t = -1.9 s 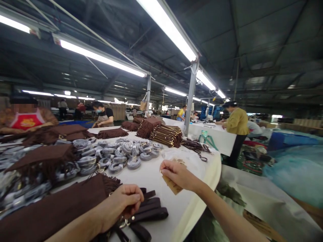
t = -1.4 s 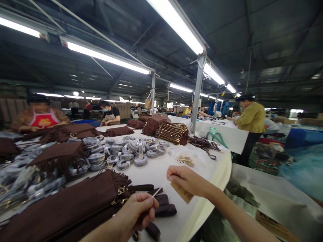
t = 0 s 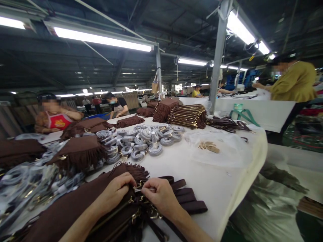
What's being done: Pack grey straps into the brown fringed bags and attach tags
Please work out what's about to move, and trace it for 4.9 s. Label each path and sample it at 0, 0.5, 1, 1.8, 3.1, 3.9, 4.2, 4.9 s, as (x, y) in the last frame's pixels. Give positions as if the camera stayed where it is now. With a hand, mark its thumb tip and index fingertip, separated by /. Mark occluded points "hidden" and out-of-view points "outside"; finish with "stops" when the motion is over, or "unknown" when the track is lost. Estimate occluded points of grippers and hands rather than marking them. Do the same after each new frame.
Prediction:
kraft paper tag with string: hidden hidden hidden hidden (150, 197) hidden hidden (128, 177)
left hand: (127, 189)/(134, 191) (126, 190)/(133, 191) (127, 190)/(133, 191) (131, 186)/(130, 193) (127, 174)/(125, 182) (134, 181)/(130, 187) (135, 181)/(131, 186) (123, 178)/(119, 180)
right hand: (145, 190)/(142, 194) (146, 188)/(143, 192) (141, 189)/(139, 193) (138, 190)/(137, 193) (130, 181)/(129, 185) (132, 177)/(131, 180) (132, 177)/(129, 181) (139, 196)/(131, 185)

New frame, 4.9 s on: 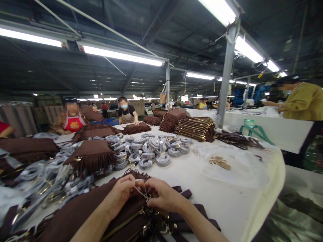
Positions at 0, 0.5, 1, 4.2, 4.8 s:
kraft paper tag with string: (141, 184) (150, 194) (144, 192) hidden (31, 238)
brown fringed bag: (88, 208) (88, 208) (88, 208) hidden outside
left hand: (137, 184)/(132, 186) (142, 185)/(141, 186) (150, 191)/(150, 188) unknown
right hand: (150, 205)/(143, 193) (158, 192)/(152, 183) (144, 182)/(141, 185) unknown

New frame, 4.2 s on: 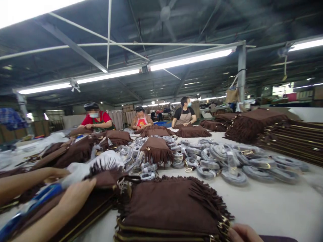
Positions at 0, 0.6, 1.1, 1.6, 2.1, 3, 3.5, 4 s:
brown fringed bag: (172, 204) (172, 204) (172, 204) (163, 195) (163, 193) (167, 197) (168, 195) (168, 200)
stack of brown fringed bags: (169, 235) (169, 235) (169, 235) outside (173, 230) (168, 225) (171, 230) (171, 232)

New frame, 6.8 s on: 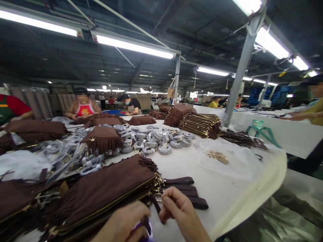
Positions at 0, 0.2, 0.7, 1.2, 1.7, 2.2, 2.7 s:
brown fringed bag: (108, 185) (108, 183) (111, 176) (111, 177) (108, 182) (106, 179) (105, 182)
right hand: (162, 198)/(161, 205) (156, 199)/(154, 205) (153, 200)/(144, 200) (150, 198)/(143, 201) (151, 198)/(143, 202) (125, 204)/(121, 206) (132, 181)/(130, 187)

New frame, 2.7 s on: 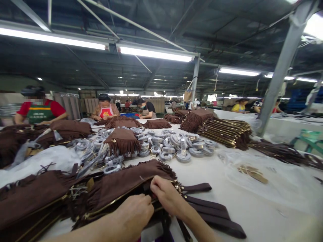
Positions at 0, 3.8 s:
right hand: (153, 187)/(151, 193) (158, 182)/(153, 181)

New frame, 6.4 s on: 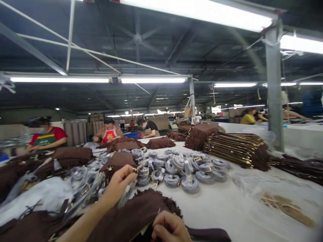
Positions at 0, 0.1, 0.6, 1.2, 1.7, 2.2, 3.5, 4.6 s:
brown fringed bag: (134, 216) (134, 216) (134, 216) (134, 216) (134, 216) (134, 216) (134, 216) (113, 241)
coiled grey strap with gold clasp: (126, 193) (129, 211) (139, 211) (140, 215) (131, 217) (136, 212) (137, 214) (140, 211)
left hand: (136, 174)/(134, 180) (138, 186)/(137, 193) (146, 211)/(151, 211) (152, 215)/(157, 221) (154, 198)/(155, 204) (163, 221)/(162, 233) (163, 222)/(159, 236) (140, 205)/(143, 198)

